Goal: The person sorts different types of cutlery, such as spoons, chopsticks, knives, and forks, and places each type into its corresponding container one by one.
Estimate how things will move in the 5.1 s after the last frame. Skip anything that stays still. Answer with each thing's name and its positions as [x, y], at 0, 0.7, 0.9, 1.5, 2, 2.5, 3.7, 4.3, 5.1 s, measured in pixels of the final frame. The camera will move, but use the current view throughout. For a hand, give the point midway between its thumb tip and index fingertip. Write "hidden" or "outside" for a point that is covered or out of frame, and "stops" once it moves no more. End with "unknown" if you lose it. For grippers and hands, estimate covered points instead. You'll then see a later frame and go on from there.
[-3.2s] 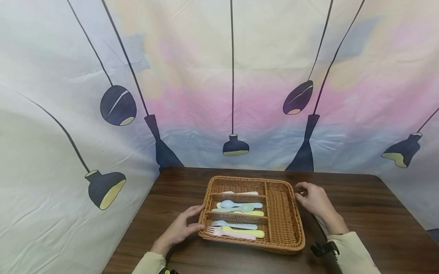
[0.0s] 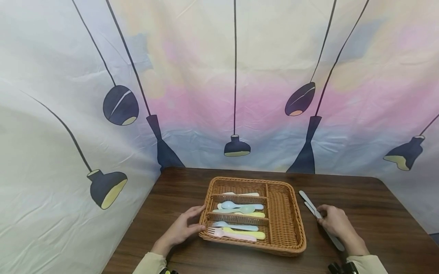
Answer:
light blue plastic knife: [312, 205] [312, 203] [313, 200] [306, 191] [292, 183] [280, 179] [253, 176] [244, 178] [236, 193]
right hand: [314, 216] [317, 211] [317, 207] [309, 199] [293, 189] [281, 184] [254, 180] [247, 181] [241, 184]

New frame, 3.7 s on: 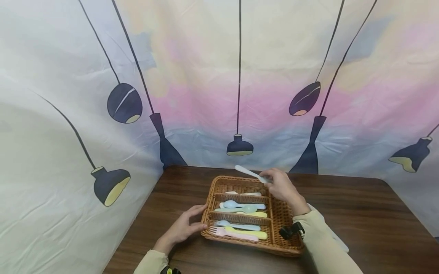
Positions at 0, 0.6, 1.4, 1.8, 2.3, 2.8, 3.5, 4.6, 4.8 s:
light blue plastic knife: [256, 176] [247, 178] [238, 193] hidden hidden hidden hidden hidden hidden
right hand: [257, 180] [249, 180] [243, 183] [247, 183] [256, 184] [268, 183] [283, 183] [300, 196] [303, 200]

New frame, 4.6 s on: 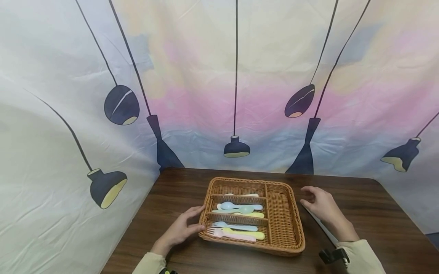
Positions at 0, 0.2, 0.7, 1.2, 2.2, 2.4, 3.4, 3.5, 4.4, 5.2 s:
pale green plastic knife: [321, 225] [321, 225] [321, 225] [322, 226] [322, 223] [321, 223] [320, 221] [320, 221] [317, 210] [299, 198]
right hand: [296, 196] [299, 199] [307, 208] [311, 215] [312, 219] [312, 220] [314, 222] [314, 221] [311, 210] [292, 198]

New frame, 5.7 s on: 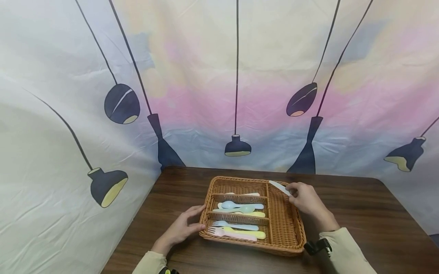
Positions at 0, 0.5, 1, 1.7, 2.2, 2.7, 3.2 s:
pale green plastic knife: [290, 195] [278, 190] [266, 186] [251, 184] [244, 183] [240, 192] [240, 192]
right hand: [283, 194] [271, 188] [258, 185] [243, 183] [236, 183] stops

